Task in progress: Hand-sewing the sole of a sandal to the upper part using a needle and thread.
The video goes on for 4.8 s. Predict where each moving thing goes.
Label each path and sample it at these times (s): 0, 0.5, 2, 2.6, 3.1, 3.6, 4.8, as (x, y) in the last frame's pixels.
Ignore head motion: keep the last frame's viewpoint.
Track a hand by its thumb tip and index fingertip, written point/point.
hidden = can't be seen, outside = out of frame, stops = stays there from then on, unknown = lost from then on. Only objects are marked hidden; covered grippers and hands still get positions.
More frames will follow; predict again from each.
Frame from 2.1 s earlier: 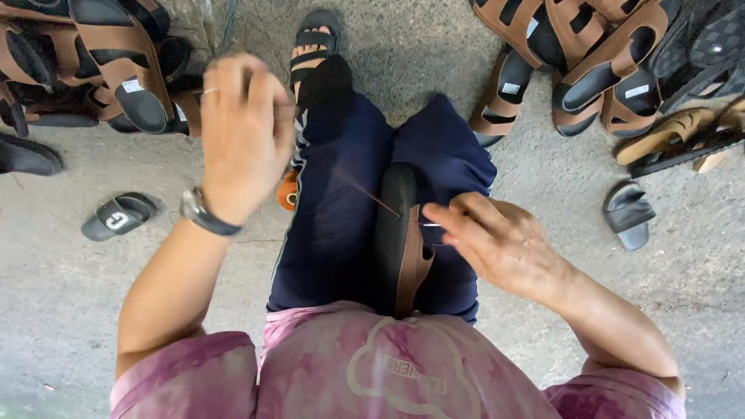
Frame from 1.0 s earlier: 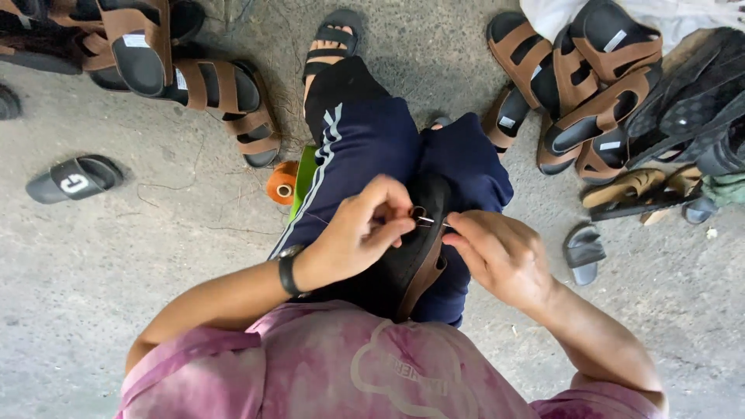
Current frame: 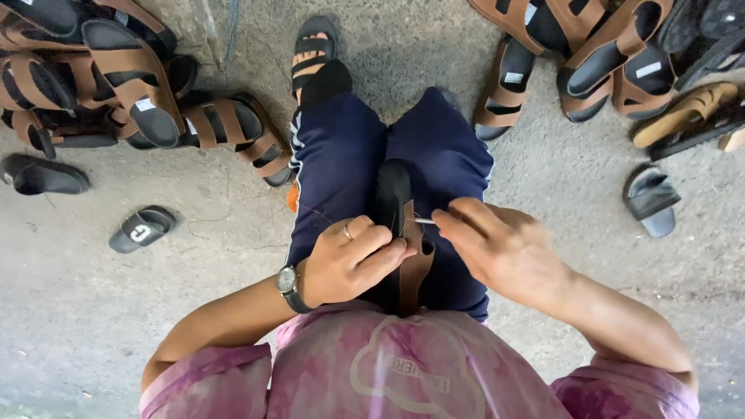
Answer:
brown sandal with black sole: (407, 244) (405, 244) (404, 241) (387, 233) (420, 231) (408, 225) (409, 230)
sewing awl with wooden handle: (442, 223) (421, 213) (426, 201) (417, 197) (435, 186) (403, 195) (464, 207)
orange-brown thread: (321, 215) (410, 227) (374, 203) (266, 227) (298, 221) (280, 216) (316, 213)
left hand: (411, 246)/(393, 248) (397, 234)/(376, 215) (396, 221)/(390, 179) (345, 239)/(349, 239) (396, 227)/(380, 188) (365, 220)/(365, 197) (411, 234)/(403, 241)
right hand: (469, 225)/(460, 213) (429, 233)/(419, 191) (444, 190)/(404, 188) (425, 203)/(405, 187) (460, 177)/(411, 183) (412, 186)/(405, 191) (460, 219)/(447, 207)

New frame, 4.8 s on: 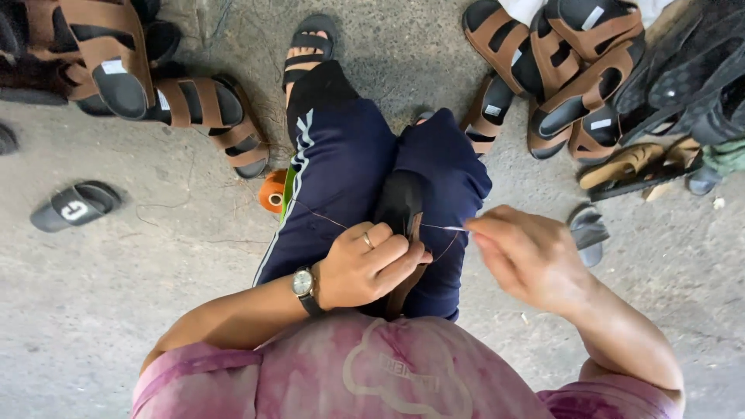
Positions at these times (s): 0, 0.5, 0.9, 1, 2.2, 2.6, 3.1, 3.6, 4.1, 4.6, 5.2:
brown sandal with black sole: (404, 244) (403, 265) (398, 253) (398, 253) (398, 253) (401, 253) (407, 244) (405, 250) (408, 250) (402, 258) (402, 258)
sewing awl with wooden handle: (475, 230) (487, 260) (641, 251) (565, 269) (461, 221) (449, 224) (424, 222) (446, 223) (443, 271) (482, 322) (512, 312)
orange-brown thread: (332, 220) (393, 224) (446, 227) (447, 231) (391, 210) (394, 212) (391, 228) (407, 226) (430, 225) (382, 216) (430, 247)
left hand: (425, 251)/(415, 257) (445, 264)/(428, 266) (432, 278)/(428, 212) (415, 256)/(399, 197) (355, 215)/(360, 182) (409, 239)/(409, 197) (385, 244)/(373, 232) (394, 239)/(381, 222) (412, 255)/(398, 218) (333, 203)/(324, 209) (398, 248)/(410, 237)
right hand: (469, 241)/(459, 228) (454, 256)/(450, 244) (628, 228)/(624, 226) (544, 230)/(574, 212) (459, 228)/(427, 215) (461, 228)/(425, 216) (431, 226)/(422, 217) (454, 226)/(425, 217) (438, 268)/(416, 257) (452, 294)/(444, 299) (489, 306)/(478, 311)

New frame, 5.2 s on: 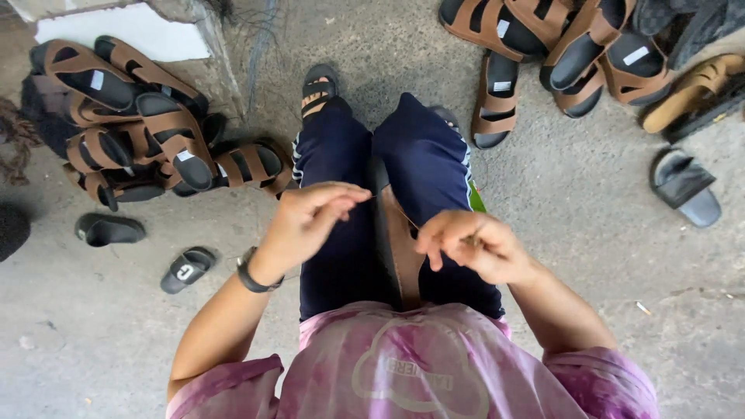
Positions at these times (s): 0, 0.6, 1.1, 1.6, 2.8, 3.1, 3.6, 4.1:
sewing awl with wooden handle: (471, 241) (558, 177) (526, 186) (477, 200) (447, 205) (452, 213) (400, 220) (498, 183)
red thread snips: hidden (498, 179) (482, 186) (437, 195) (410, 192) (413, 196) (372, 201) (450, 173)
orange-brown thread: (390, 204) (439, 191) (416, 187) (392, 179) (376, 194) (305, 215) stops
left hand: (356, 209)/(368, 199) (353, 176)/(327, 137) (410, 169)/(411, 168) (384, 176)/(387, 173) (370, 204)/(367, 192) (392, 203)/(374, 208) (391, 205)/(376, 205) (401, 245)/(374, 214)
right hand: (447, 240)/(437, 247) (557, 155)/(557, 151) (476, 190)/(484, 190) (437, 199)/(438, 164) (414, 188)/(407, 166) (420, 192)/(414, 172) (383, 199)/(384, 184) (451, 183)/(461, 146)

